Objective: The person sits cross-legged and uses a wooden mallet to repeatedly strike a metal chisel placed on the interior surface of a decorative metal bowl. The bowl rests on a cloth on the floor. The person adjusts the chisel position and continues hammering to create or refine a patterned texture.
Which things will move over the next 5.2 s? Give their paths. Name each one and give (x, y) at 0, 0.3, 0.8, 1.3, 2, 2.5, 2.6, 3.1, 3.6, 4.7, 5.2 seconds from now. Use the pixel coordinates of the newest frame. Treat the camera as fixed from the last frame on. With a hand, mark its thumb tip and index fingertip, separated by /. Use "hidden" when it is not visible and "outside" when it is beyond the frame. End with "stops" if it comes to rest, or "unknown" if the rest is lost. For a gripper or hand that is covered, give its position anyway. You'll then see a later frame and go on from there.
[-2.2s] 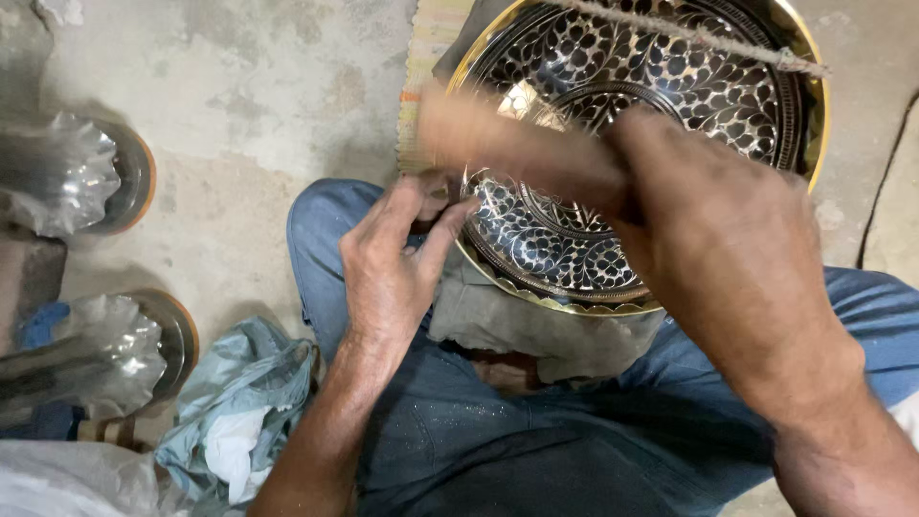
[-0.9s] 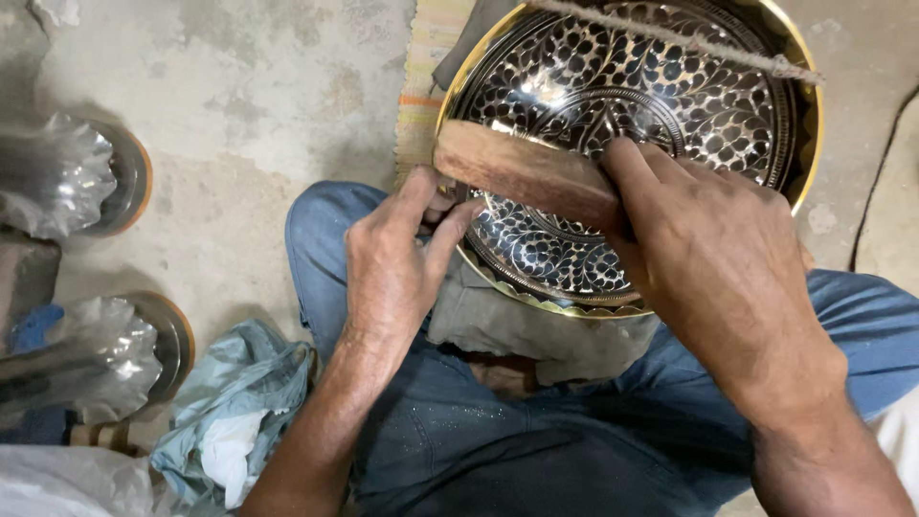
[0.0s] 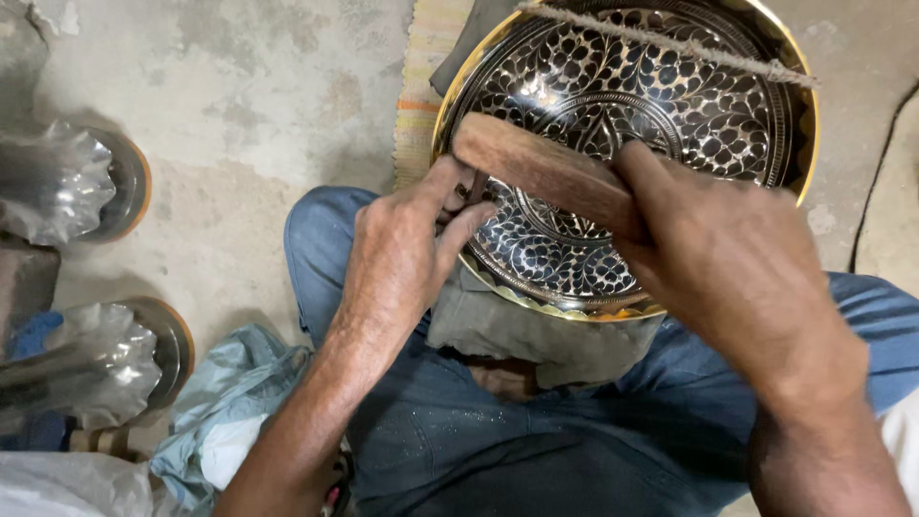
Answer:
wooden mallet stick: (603, 198) (609, 179) (615, 192) (627, 230) (636, 230) (840, 166) (840, 181) (749, 275) (603, 191) (622, 216) (616, 196)
small metal chisel: (475, 190) (483, 180) (493, 183) (491, 198) (494, 207) (461, 215) (462, 211) (449, 154) hidden hidden hidden
engraved black and brass bowl: (625, 141) (625, 141) (625, 141) (625, 141) (625, 141) (616, 154) (619, 155) (625, 152) (652, 147) stops
left hand: (488, 211)/(466, 180) (487, 213)/(465, 182) (493, 221)/(482, 188) (496, 224)/(485, 195) (498, 230)/(488, 198) (477, 235)/(459, 206) (477, 232)/(458, 205) (453, 187)/(439, 150) (438, 194)/(412, 166) (442, 211)/(435, 185) (440, 207)/(419, 183)
right hand: (625, 216)/(636, 197) (609, 223)/(631, 185) (642, 226)/(665, 204) (644, 277)/(665, 251) (646, 256)/(664, 228) (771, 217)/(817, 195) (768, 208)/(806, 188) (691, 287)/(732, 268) (612, 217)/(612, 137) (659, 209)/(627, 133) (627, 216)/(631, 107)

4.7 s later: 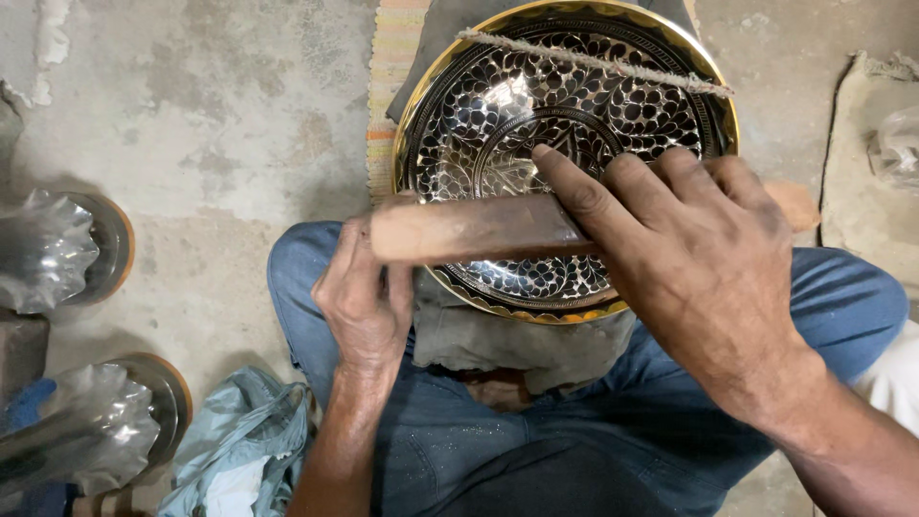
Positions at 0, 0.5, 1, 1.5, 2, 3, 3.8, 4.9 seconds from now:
wooden mallet stick: (567, 224) (556, 207) (568, 212) (567, 214) (564, 198) (573, 188) (557, 180) (565, 190)
small metal chisel: hidden hidden hidden hidden (389, 224) (430, 193) (428, 189) (442, 192)
left hand: (405, 237)/(393, 214) (404, 233)/(379, 214) (405, 237)/(386, 222) (406, 233)/(380, 215) (425, 223)/(397, 210) (439, 220)/(421, 185) (438, 216)/(415, 196) (448, 219)/(433, 192)
right hand: (603, 213)/(556, 148) (572, 223)/(553, 125) (617, 202)/(566, 136) (589, 219)/(562, 141) (580, 199)/(573, 131) (588, 235)/(589, 152) (565, 227)/(567, 141) (588, 244)/(595, 192)

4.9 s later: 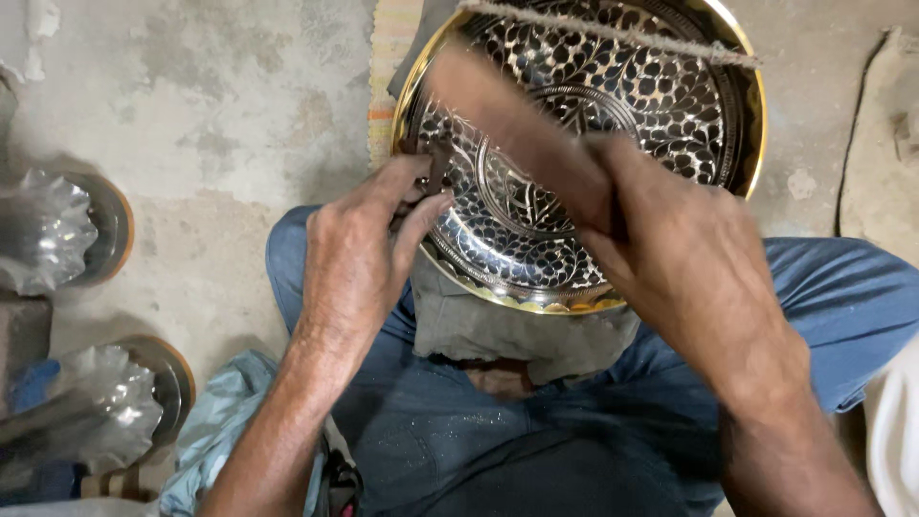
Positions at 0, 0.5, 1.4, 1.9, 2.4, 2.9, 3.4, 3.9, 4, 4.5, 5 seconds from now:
wooden mallet stick: (567, 169) (566, 190) (597, 178) (592, 219) (615, 207) (593, 222) (544, 178) (572, 196) (564, 206) (559, 204) (570, 199)
small metal chisel: (437, 171) (431, 182) (451, 167) (454, 179) (467, 172) (461, 180) hidden hidden hidden hidden hidden
left hand: (443, 200)/(427, 171) (444, 201)/(430, 171) (452, 207)/(441, 170) (458, 203)/(449, 171) (460, 213)/(459, 184) (459, 211)/(453, 183) (422, 235)/(400, 221) (419, 238)/(395, 226) (416, 240)/(392, 226) (418, 247)/(396, 235) (425, 238)/(402, 221)
right hand: (590, 228)/(600, 172) (591, 211)/(597, 182) (589, 233)/(620, 205) (594, 261)/(616, 218) (598, 259)/(634, 234) (602, 265)/(619, 221) (565, 205)/(550, 123) (591, 200)/(572, 124) (590, 200)/(571, 139) (589, 204)/(573, 153) (590, 190)/(570, 133)

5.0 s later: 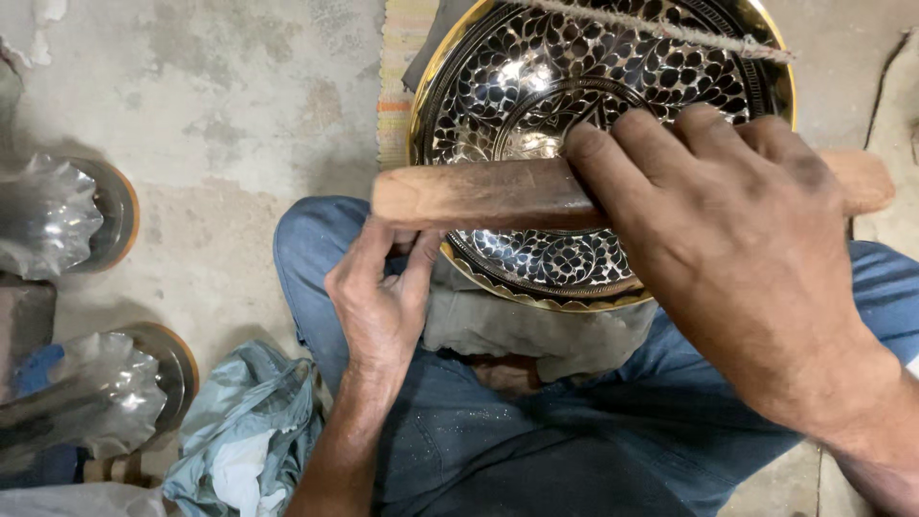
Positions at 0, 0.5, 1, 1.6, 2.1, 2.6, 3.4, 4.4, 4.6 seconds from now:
wooden mallet stick: (589, 192) (572, 181) (589, 184) (588, 165) (609, 200) (597, 201) (605, 213) (614, 209) (620, 196)
small metal chisel: hidden (426, 206) (438, 209) (449, 192) (455, 193) (460, 198) (470, 195) (478, 190) (478, 186)
left hand: (436, 230)/(414, 212) (445, 226)/(419, 217) (451, 222)/(426, 210) (460, 222)/(440, 192) (466, 220)/(449, 189) (471, 223)/(453, 194) (479, 221)/(463, 189) (480, 226)/(467, 200) (484, 221)/(471, 192)
right hand: (609, 184)/(592, 124) (588, 212)/(601, 159) (600, 199)/(625, 174) (609, 215)/(634, 168) (639, 231)/(653, 199) (606, 242)/(615, 202) (615, 251)/(635, 217) (631, 242)/(647, 220) (625, 244)/(647, 216)

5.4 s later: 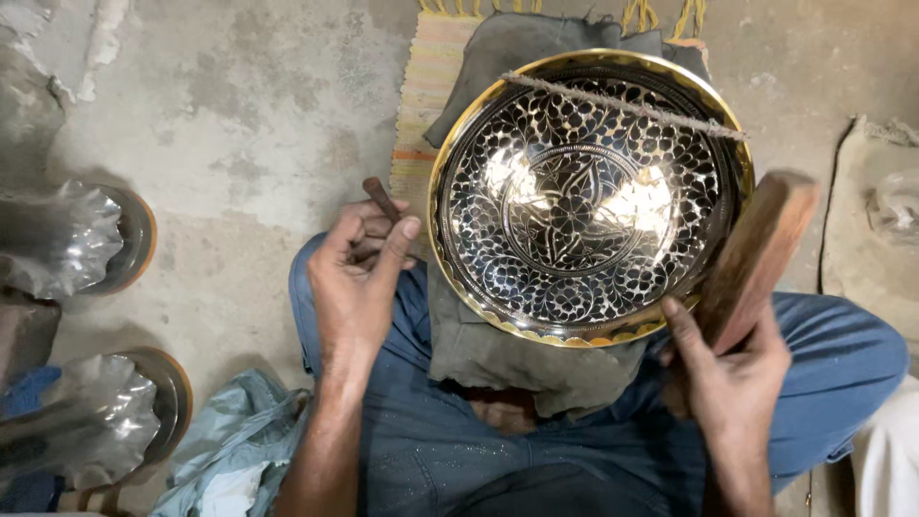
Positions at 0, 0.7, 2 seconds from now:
wooden mallet stick: (732, 302) (793, 168) (587, 227)
small metal chisel: (385, 204) (387, 247) (397, 190)
left hand: (412, 225)/(402, 207) (412, 262)/(400, 244) (412, 190)/(399, 162)
right hand: (673, 312)/(704, 294) (738, 192)/(772, 173) (591, 250)/(596, 176)

